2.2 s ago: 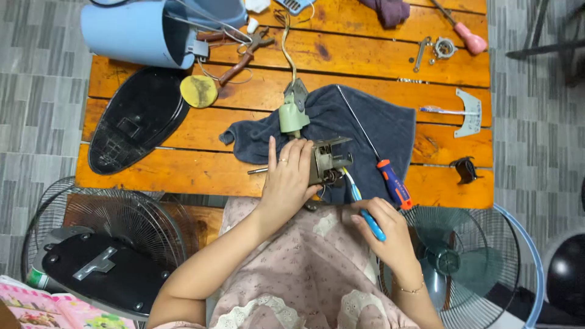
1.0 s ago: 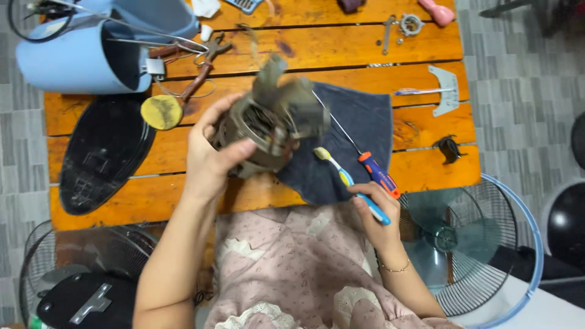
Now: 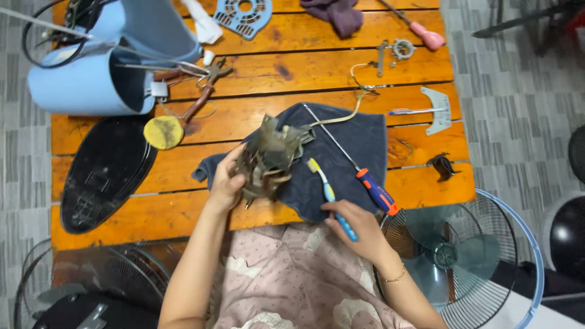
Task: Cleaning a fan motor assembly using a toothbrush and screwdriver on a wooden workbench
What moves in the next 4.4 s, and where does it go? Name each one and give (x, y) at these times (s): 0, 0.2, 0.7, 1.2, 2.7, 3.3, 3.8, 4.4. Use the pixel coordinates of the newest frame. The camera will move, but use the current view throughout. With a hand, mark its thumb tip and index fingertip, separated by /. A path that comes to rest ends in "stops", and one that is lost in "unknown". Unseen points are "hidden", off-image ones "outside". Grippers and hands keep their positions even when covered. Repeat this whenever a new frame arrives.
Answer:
metal fan motor assembly with cable: (268, 163) (263, 164) (262, 174) (262, 169) (255, 165) (254, 183) (261, 170) (246, 151)
blue and yellow toothbrush: (331, 197) (327, 203) (320, 198) (314, 202) (301, 144) (200, 149) (348, 154) (311, 173)
left hand: (246, 179)/(252, 141) (243, 182)/(250, 141) (246, 191)/(240, 155) (274, 198)/(230, 159) (270, 190)/(228, 159) (287, 198)/(233, 169) (278, 200)/(204, 159) (247, 173)/(185, 138)
right hand: (327, 219)/(320, 207) (322, 234)/(319, 219) (329, 227)/(317, 225) (329, 219)/(317, 199) (325, 160)/(319, 149) (239, 151)/(237, 152) (345, 183)/(342, 188) (322, 195)/(314, 184)

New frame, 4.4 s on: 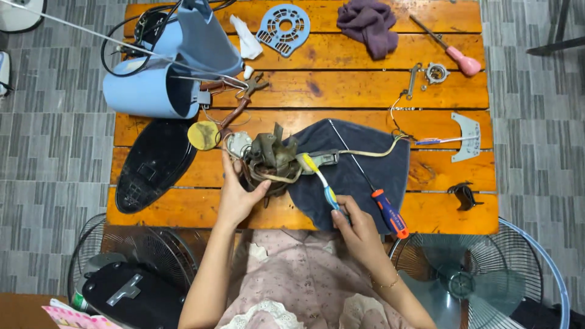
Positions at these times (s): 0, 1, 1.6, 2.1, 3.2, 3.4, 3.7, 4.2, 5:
metal fan motor assembly with cable: (271, 163) (278, 172) (287, 174) (288, 175) (290, 177) (287, 177) (288, 179) (279, 165) (274, 140)
blue and yellow toothbrush: (327, 190) (342, 192) (381, 204) (581, 307) (401, 163) outside (526, 171) (467, 289) (335, 241)
left hand: (270, 183)/(221, 146) (283, 196)/(228, 156) (293, 208)/(234, 162) (290, 202)/(237, 160) (293, 204)/(240, 161) (291, 206)/(236, 165) (299, 215)/(235, 167) (283, 193)/(249, 124) (275, 158)/(235, 97)
right hand: (334, 211)/(328, 201) (358, 217)/(350, 191) (393, 232)/(392, 215) outside (379, 183)/(379, 179) outside (476, 207)/(454, 200) (438, 263)/(426, 253) (311, 231)/(302, 231)

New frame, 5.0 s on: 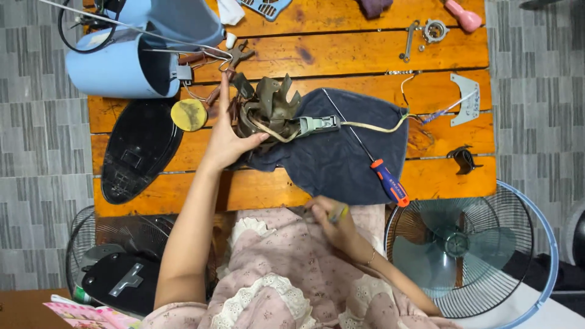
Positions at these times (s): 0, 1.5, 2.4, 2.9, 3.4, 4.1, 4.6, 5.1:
metal fan motor assembly with cable: (268, 113) (303, 159) (300, 154) (308, 148) (297, 153) (280, 152) (296, 150) (305, 150)
blue and yellow toothbrush: (338, 214) (427, 171) (332, 208) (345, 205) (382, 252) outside (488, 209) (446, 234)
left hand: (271, 133)/(220, 67) (307, 196)/(254, 128) (309, 185)/(271, 123) (313, 174)/(286, 133) (304, 179)/(271, 138) (291, 176)/(249, 141) (307, 177)/(264, 133) (313, 178)/(256, 125)
right hand: (313, 206)/(304, 207) (393, 162)/(385, 140) (326, 225)/(321, 215) (340, 221)/(343, 223) (386, 265)/(377, 253) outside (463, 196)/(473, 158) (409, 229)/(407, 182)

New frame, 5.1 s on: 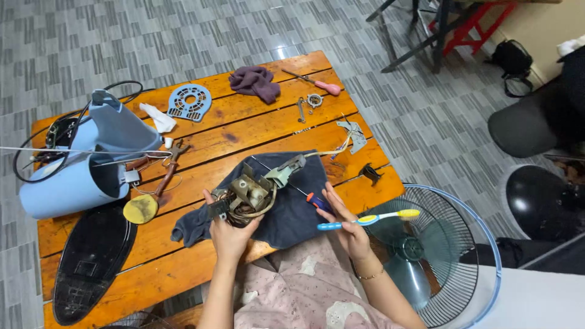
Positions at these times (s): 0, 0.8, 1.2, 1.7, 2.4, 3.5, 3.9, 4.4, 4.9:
metal fan motor assembly with cable: (248, 197) (240, 201) (230, 203) (227, 206) (234, 204) (248, 202) (240, 205) (238, 206) (251, 204)
blue and yellow toothbrush: (367, 220) (384, 235) (275, 250) (273, 261) (295, 251) (282, 216) (271, 220) (268, 208) (299, 218)
left hand: (262, 219)/(203, 190) (254, 219)/(191, 198) (244, 218)/(185, 200) (243, 221)/(187, 201) (249, 223)/(200, 200) (260, 218)/(226, 198) (255, 220)/(221, 202) (255, 220)/(217, 201) (262, 221)/(229, 199)
right hand: (342, 227)/(328, 194) (358, 221)/(331, 208) (294, 255)/(298, 251) (288, 268)/(291, 262) (309, 255)/(315, 254) (301, 229)/(292, 207) (292, 233)/(279, 213) (302, 229)/(281, 208) (330, 235)/(311, 218)

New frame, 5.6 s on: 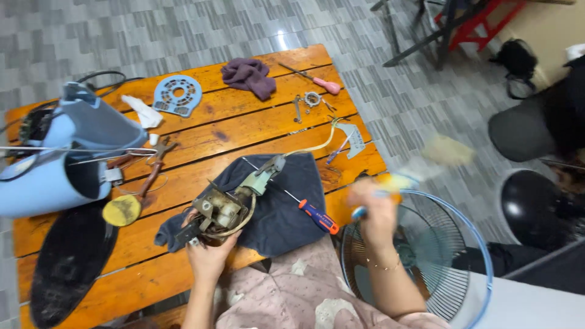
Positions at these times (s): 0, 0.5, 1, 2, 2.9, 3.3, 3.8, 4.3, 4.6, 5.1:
metal fan motor assembly with cable: (222, 211) (219, 210) (226, 208) (229, 210) (227, 210) (226, 206) (228, 210) (230, 209) (229, 209) (235, 209)
blue and yellow toothbrush: (398, 181) (301, 223) (305, 238) (280, 224) (401, 208) (350, 237) (259, 215) (255, 206) (259, 217) (253, 201)
left hand: (237, 229)/(198, 209) (233, 228)/(193, 213) (241, 226)/(202, 208) (244, 226)/(205, 206) (242, 225)/(204, 203) (242, 223)/(205, 204) (243, 225)/(206, 204) (245, 223)/(210, 202) (244, 226)/(207, 203) (255, 223)/(214, 195)
right hand: (363, 194)/(350, 203) (300, 235)/(304, 239) (272, 257)/(259, 267) (309, 249)/(291, 225) (379, 222)/(365, 220) (353, 257)/(350, 242) (292, 242)/(268, 220) (287, 238)/(259, 212) (291, 248)/(265, 221) (280, 231)/(254, 210)

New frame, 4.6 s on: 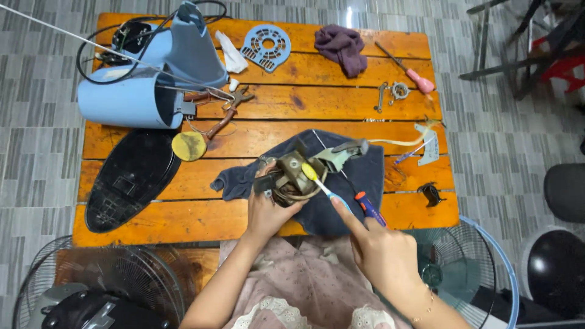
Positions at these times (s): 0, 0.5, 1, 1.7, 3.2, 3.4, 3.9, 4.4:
metal fan motor assembly with cable: (296, 175) (304, 178) (292, 175) (298, 179) (303, 172) (297, 173) (304, 178) (284, 179)
blue and yellow toothbrush: (329, 194) (329, 176) (314, 171) (318, 175) (330, 172) (341, 196) (333, 183) (308, 206)
left hand: (306, 197)/(277, 163) (319, 198)/(287, 157) (305, 193)/(273, 160) (311, 202)/(282, 164) (316, 191)/(294, 159) (309, 192)/(281, 157) (316, 201)/(287, 157) (293, 200)/(266, 167)
right hand: (353, 235)/(337, 201) (347, 215)/(330, 185) (332, 207)/(320, 178) (337, 210)/(321, 182) (349, 209)/(336, 179) (363, 234)/(350, 202) (352, 218)/(339, 188) (333, 241)/(319, 211)

